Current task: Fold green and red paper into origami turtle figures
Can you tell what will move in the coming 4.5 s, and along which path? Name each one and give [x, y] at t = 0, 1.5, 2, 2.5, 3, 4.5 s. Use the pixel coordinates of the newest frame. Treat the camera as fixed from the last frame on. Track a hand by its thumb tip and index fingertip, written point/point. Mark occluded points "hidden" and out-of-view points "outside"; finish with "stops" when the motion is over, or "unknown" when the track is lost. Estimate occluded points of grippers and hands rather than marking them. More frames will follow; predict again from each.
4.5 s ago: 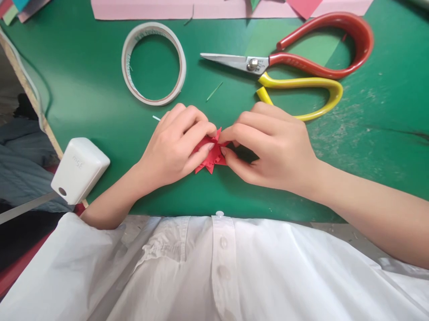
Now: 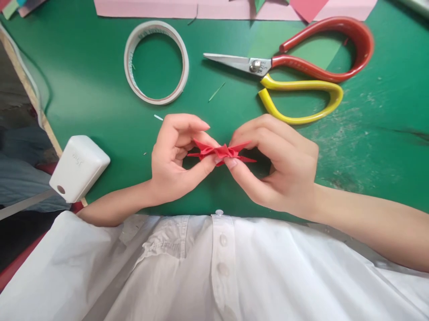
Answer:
red origami star-shaped piece: [222, 153] [229, 158] [233, 154] [236, 154] [236, 151] [231, 133]
left hand: [234, 163]/[214, 135] [231, 166]/[219, 147] [230, 160]/[227, 155] [234, 165]/[221, 159] [228, 164]/[226, 152] [228, 151]/[217, 140]
right hand: [228, 156]/[232, 154] [229, 155]/[230, 160] [237, 150]/[234, 152] [231, 152]/[233, 156] [228, 153]/[234, 146] [237, 140]/[247, 140]

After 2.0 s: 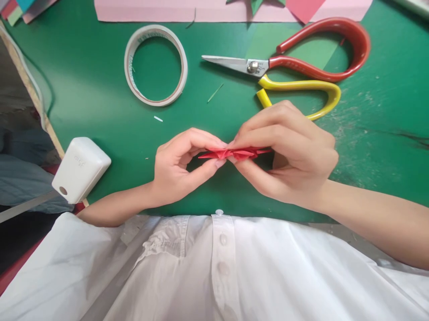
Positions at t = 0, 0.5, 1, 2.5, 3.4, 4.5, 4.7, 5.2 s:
red origami star-shaped piece: [231, 154] [234, 154] [234, 151] [229, 134] [227, 130] [219, 123] [218, 127] [218, 112]
left hand: [228, 160]/[225, 155] [232, 165]/[220, 159] [227, 164]/[225, 152] [226, 151]/[215, 140] [222, 146]/[209, 133] [216, 144]/[202, 122] [223, 155]/[204, 122] [209, 133]/[195, 110]
right hand: [235, 150]/[232, 152] [230, 152]/[232, 156] [227, 153]/[232, 146] [235, 140]/[245, 140] [236, 138]/[248, 142] [253, 122]/[263, 134] [254, 121]/[262, 135] [246, 126]/[252, 137]

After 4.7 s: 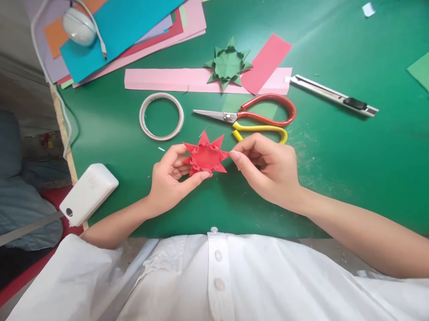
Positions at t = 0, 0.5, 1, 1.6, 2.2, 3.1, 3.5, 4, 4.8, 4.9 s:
red origami star-shaped piece: [206, 156] [206, 146] [209, 141] [225, 106] [229, 103] [228, 167] [245, 191] [261, 117] [233, 97] [248, 124]
white tape roll: [162, 117] [162, 117] [161, 116] [120, 101] stops
long pink paper strip: [204, 80] [204, 80] [204, 80] [204, 80] [189, 52] [255, 90] [291, 110] [281, 110] [251, 40] [235, 65]
scissors with red and yellow handles: [243, 118] [243, 118] [243, 118] [263, 73] [269, 65] stops
left hand: [212, 177]/[197, 153] [200, 161]/[190, 145] [169, 136]/[168, 133] [147, 123]/[147, 109] [177, 107]/[166, 75] unknown
right hand: [231, 153]/[237, 162] [227, 156]/[231, 163] [229, 153]/[233, 160] [246, 117]/[243, 123] [252, 110]/[253, 117] [264, 168]/[261, 174] [278, 190]/[276, 198] [287, 125]/[289, 133] [263, 99]/[258, 105] [274, 120]/[271, 126]

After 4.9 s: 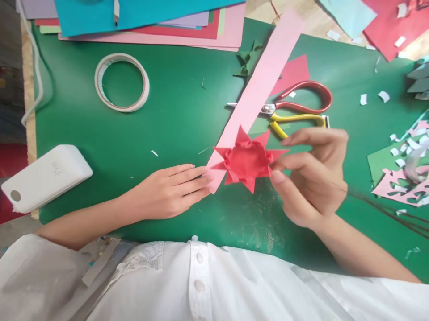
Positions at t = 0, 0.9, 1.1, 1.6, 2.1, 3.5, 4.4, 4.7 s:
red origami star-shaped piece: [247, 160] [234, 196] [231, 199] [227, 197] stops
long pink paper strip: [255, 96] [248, 103] [246, 105] [243, 110] [242, 112] [240, 117] [240, 119] [240, 120]
right hand: [271, 167]/[267, 169] [252, 199]/[253, 204] [250, 200]/[252, 205] [231, 222]/[229, 203] [229, 208]/[225, 197] stops

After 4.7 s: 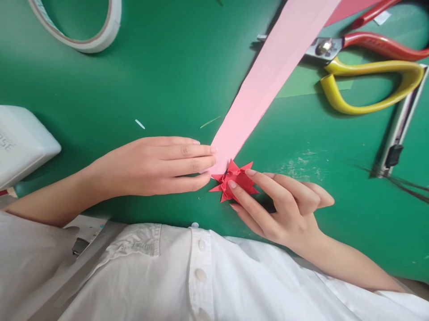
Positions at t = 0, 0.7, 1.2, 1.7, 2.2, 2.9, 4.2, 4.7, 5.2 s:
long pink paper strip: [271, 70] [269, 73] [268, 76] [266, 79] [270, 73] [271, 70] [268, 73] stops
left hand: [189, 173]/[207, 181] [188, 174]/[202, 183] [189, 179]/[202, 185] [191, 182]/[204, 183] [195, 185]/[208, 178] [200, 193]/[212, 178] [195, 196]/[214, 177] [196, 195]/[212, 177] [193, 197]/[212, 176]
right hand: [232, 197]/[231, 182] [232, 198]/[231, 182] [231, 199]/[230, 182] [229, 199]/[232, 184] [229, 219]/[228, 184] [217, 209]/[224, 182] [242, 176]/[239, 176] [236, 174]/[237, 176] [222, 200]/[222, 178]

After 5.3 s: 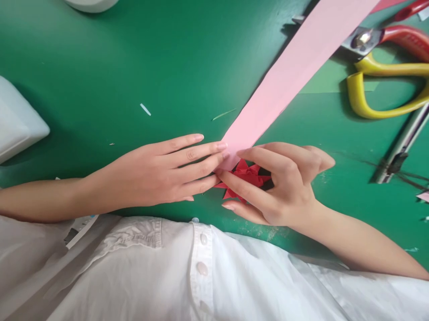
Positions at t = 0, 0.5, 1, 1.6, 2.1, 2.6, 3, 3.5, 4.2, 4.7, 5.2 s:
long pink paper strip: [295, 67] [295, 67] [291, 69] [290, 72] [291, 72] [290, 73] [289, 74] stops
left hand: [192, 193]/[216, 173] [191, 199]/[216, 180] [191, 203]/[217, 182] [189, 207]/[218, 177] [188, 210]/[216, 178] [192, 214]/[221, 171] [196, 204]/[219, 171] [195, 201]/[216, 172] [204, 195]/[213, 187] [199, 201]/[214, 190] [200, 204]/[212, 188]
right hand: [225, 202]/[225, 172] [228, 195]/[227, 173] [225, 197]/[225, 173] [231, 191]/[224, 172] [236, 199]/[234, 177] [245, 192]/[250, 180] [243, 186]/[249, 181] [243, 188]/[249, 185] [234, 186]/[240, 181] [237, 188]/[239, 182] [236, 193]/[236, 180]

